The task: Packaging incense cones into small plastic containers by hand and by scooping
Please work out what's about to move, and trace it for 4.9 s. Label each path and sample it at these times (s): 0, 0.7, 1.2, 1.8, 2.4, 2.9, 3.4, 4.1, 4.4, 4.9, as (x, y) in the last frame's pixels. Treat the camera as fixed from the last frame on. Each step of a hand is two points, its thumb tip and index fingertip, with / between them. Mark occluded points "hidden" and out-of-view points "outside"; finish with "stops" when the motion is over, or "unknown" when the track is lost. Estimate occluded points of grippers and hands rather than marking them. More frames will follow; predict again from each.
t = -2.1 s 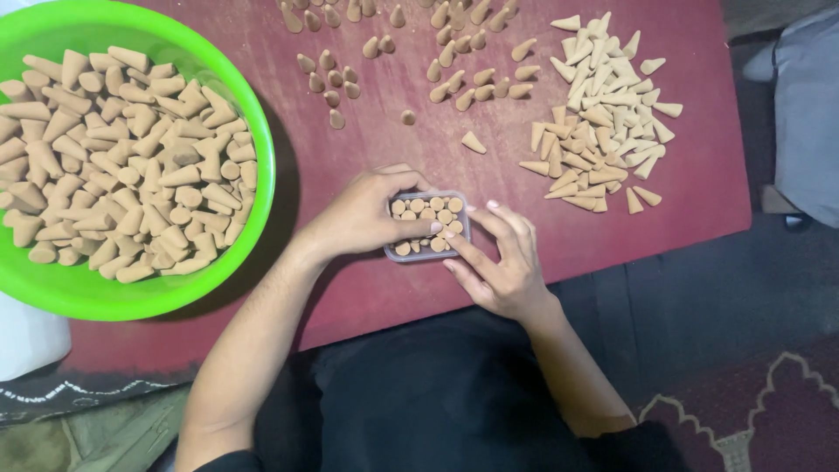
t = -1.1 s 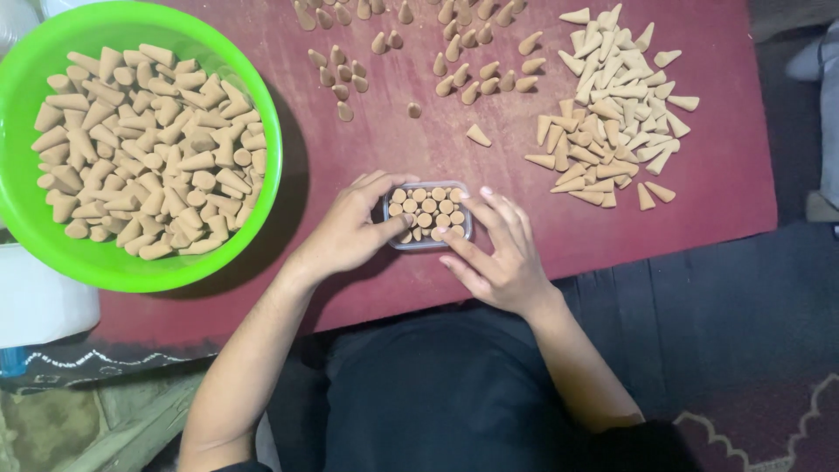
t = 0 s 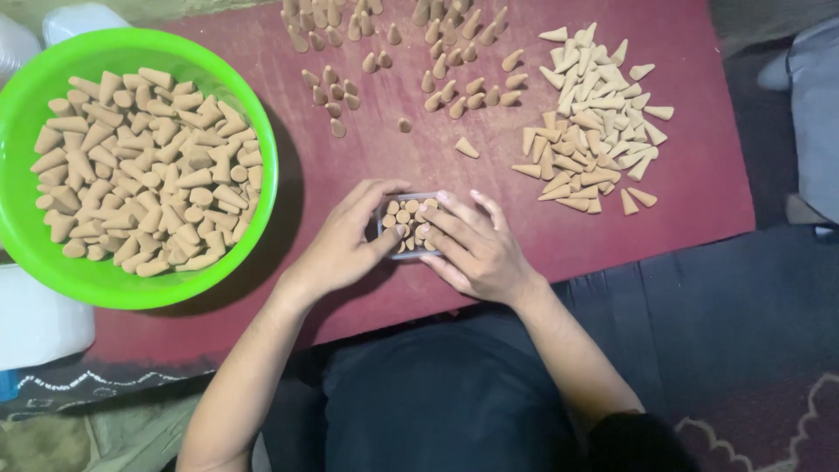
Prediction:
tan incense cone: hidden hidden hidden (344, 221) (347, 225) (375, 236) (430, 252) (467, 232) (456, 238) (425, 238)
left hand: (401, 234)/(410, 187) (398, 227)/(400, 228) (405, 235)/(400, 230) (401, 233)/(396, 235) (337, 239)/(340, 220) (362, 245)/(368, 237) (419, 256)/(423, 250) (426, 251)/(420, 233) (417, 249)/(421, 232) (397, 251)/(412, 235)
right hand: (419, 255)/(419, 233) (432, 250)/(429, 235) (432, 247)/(427, 233) (426, 249)/(427, 237) (427, 248)/(421, 233) (421, 256)/(418, 230) (433, 263)/(432, 245) (477, 234)/(477, 220) (461, 243)/(464, 229) (432, 248)/(433, 235)

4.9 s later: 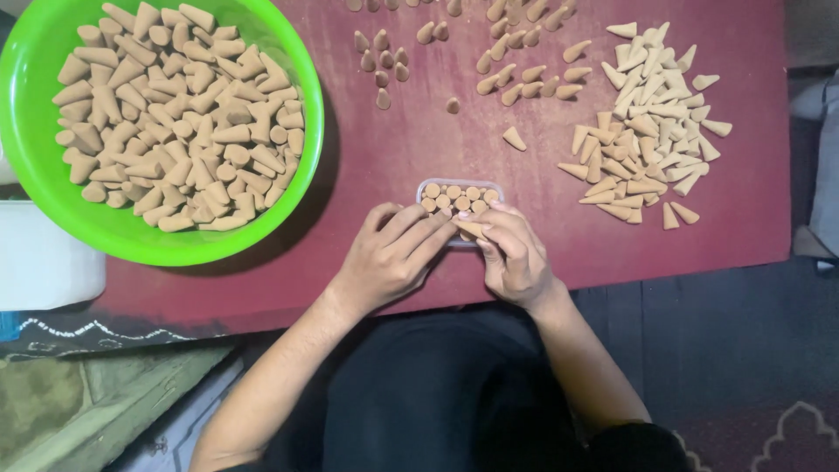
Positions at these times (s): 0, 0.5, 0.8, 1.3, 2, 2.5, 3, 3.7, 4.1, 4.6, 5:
tan incense cone: (471, 228) (453, 225) (445, 221) (443, 221) (463, 219) (517, 223) (530, 225) (544, 225) (546, 228) (548, 227) (538, 230)
tan incense cone: hidden hidden hidden hidden hidden hidden hidden hidden hidden (467, 234) (393, 254)
left hand: (439, 238)/(456, 223) (434, 238)/(446, 226) (431, 238)/(447, 230) (445, 246)/(447, 234) (444, 226)/(441, 224) (451, 219)/(457, 216) (453, 224)/(458, 219) (472, 219)/(468, 219) (477, 227)/(476, 216) (446, 229)/(439, 226) (379, 266)/(379, 252)
right hand: (476, 240)/(480, 226) (479, 234)/(457, 221) (477, 229)/(446, 219) (473, 229)/(445, 227) (473, 224)/(461, 219) (526, 227)/(532, 218) (539, 228)/(544, 221) (550, 227)/(556, 221) (550, 231)/(558, 223) (556, 228)/(561, 223) (551, 230)/(554, 222)

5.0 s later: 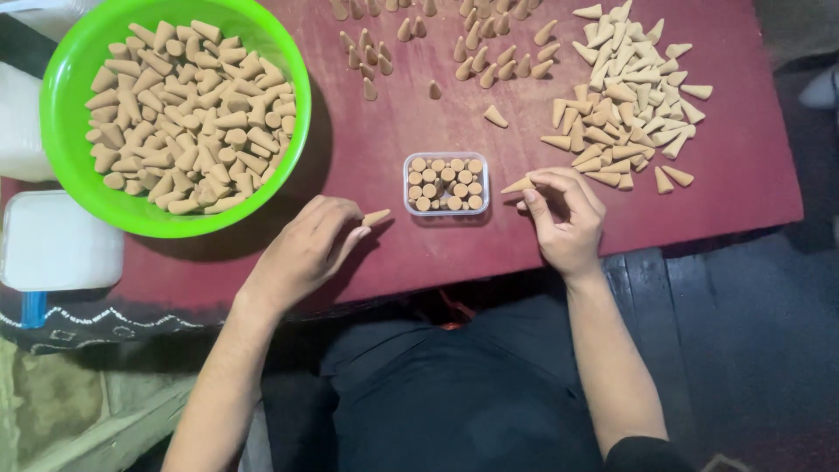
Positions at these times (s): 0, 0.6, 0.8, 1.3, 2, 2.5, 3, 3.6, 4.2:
small clear plastic container: (446, 185) (446, 185) (446, 185) (447, 185) (448, 195) (454, 205) stops
tan incense cone: (518, 186) (514, 183) (519, 178) (519, 185) (516, 184) (516, 184) (515, 181) (457, 233) (450, 217)
tan incense cone: (376, 218) (366, 204) hidden hidden hidden hidden hidden hidden hidden
left hand: (365, 231)/(364, 217) (388, 230)/(387, 207) (433, 216)/(435, 198) (443, 206)/(439, 197) (445, 208)/(446, 209) (443, 225)/(440, 216) (429, 216)/(436, 222) (424, 205)/(429, 214) (429, 202)/(429, 212)
right hand: (530, 185)/(532, 176) (525, 182)/(520, 169) (531, 177)/(527, 165) (530, 182)/(531, 169) (528, 181)/(526, 169) (524, 180)/(524, 170) (522, 176)/(522, 165) (455, 232)/(461, 229) (451, 219)/(451, 219)

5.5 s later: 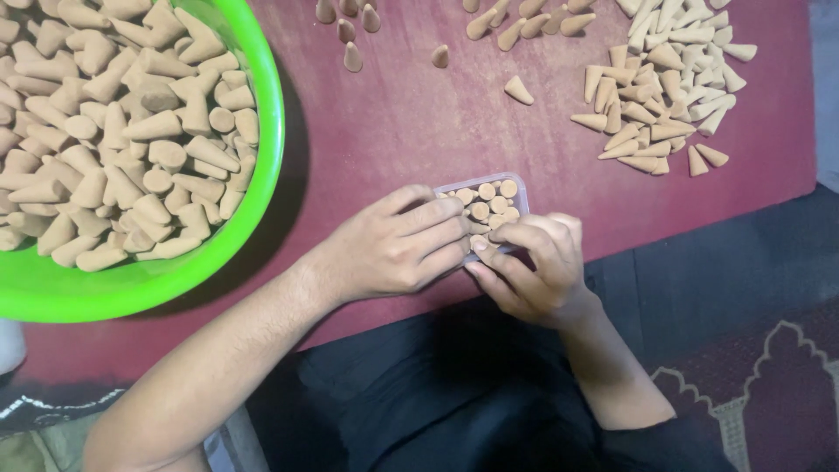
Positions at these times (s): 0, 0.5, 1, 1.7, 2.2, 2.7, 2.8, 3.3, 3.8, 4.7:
tan incense cone: hidden hidden (395, 231) (561, 266) (565, 262) (474, 246) (478, 246) (469, 247) (464, 244) (472, 237)
left hand: (469, 253)/(464, 244) (441, 234)/(435, 207) (385, 235)/(389, 228) (485, 240)/(458, 167) (461, 230)/(459, 185) (452, 228)/(455, 188) (453, 228)/(456, 189) (451, 229)/(459, 195) stops
right hand: (474, 262)/(477, 246) (535, 251)/(544, 219) (530, 270)/(526, 258) (566, 278)/(580, 275) (559, 269)/(579, 254) (483, 251)/(484, 252) (477, 254)/(477, 255) (474, 256)/(477, 258) (475, 250)/(478, 252) (492, 250)/(484, 247)

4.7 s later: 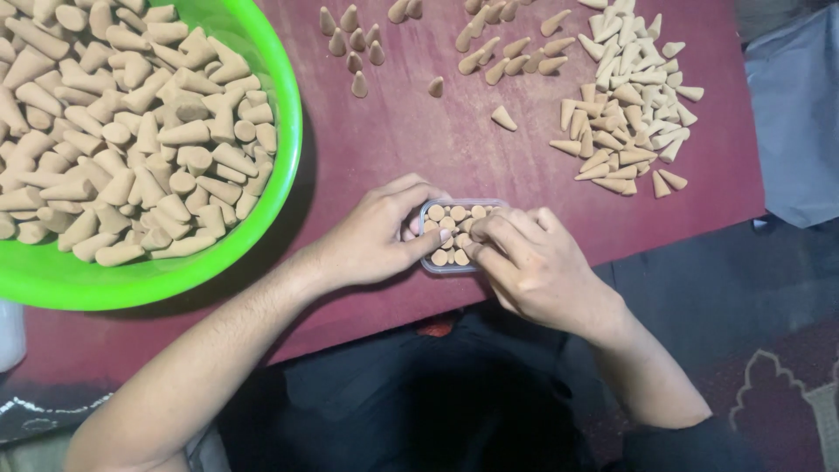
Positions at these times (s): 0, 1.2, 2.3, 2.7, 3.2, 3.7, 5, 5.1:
pale cream incense cone: hidden hidden (641, 62) (616, 113) (462, 253) (453, 250) (454, 236) (453, 238)
right hand: (482, 252)/(475, 250) (669, 104)/(673, 82) (650, 66)/(644, 54) (643, 115)/(645, 104) (478, 265)/(471, 252) (452, 260)/(469, 260) (496, 248)/(462, 250) (489, 243)/(461, 252)

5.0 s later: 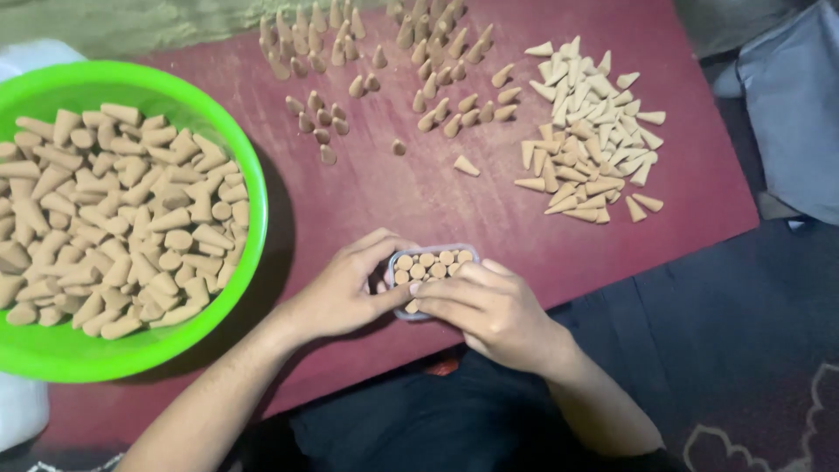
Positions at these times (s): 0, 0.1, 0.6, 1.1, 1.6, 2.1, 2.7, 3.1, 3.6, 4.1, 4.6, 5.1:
pale cream incense cone: (417, 288) (416, 290) (421, 296) (427, 299) (429, 297) (429, 297) (429, 297) (429, 297) (429, 297) (429, 297) (431, 288) (434, 289)
left hand: (412, 291)/(421, 253) (414, 291)/(418, 254) (412, 291)/(421, 253) (416, 282)/(422, 244) (425, 328)/(423, 288) (439, 314)/(444, 287) (422, 324)/(414, 284) (418, 332)/(425, 313) (408, 332)/(413, 310) (412, 322)/(407, 296) (412, 313)/(409, 290) (454, 315)/(425, 258)
right hand: (449, 299)/(419, 303) (443, 296)/(418, 306) (414, 302)/(423, 301) (431, 321)/(437, 307) (449, 319)/(437, 305) (460, 308)/(455, 276) (466, 307)/(466, 269) (466, 313)/(471, 279) (460, 307)/(471, 285) (461, 305)/(464, 274) (486, 283)/(491, 279) (482, 285)/(482, 271)

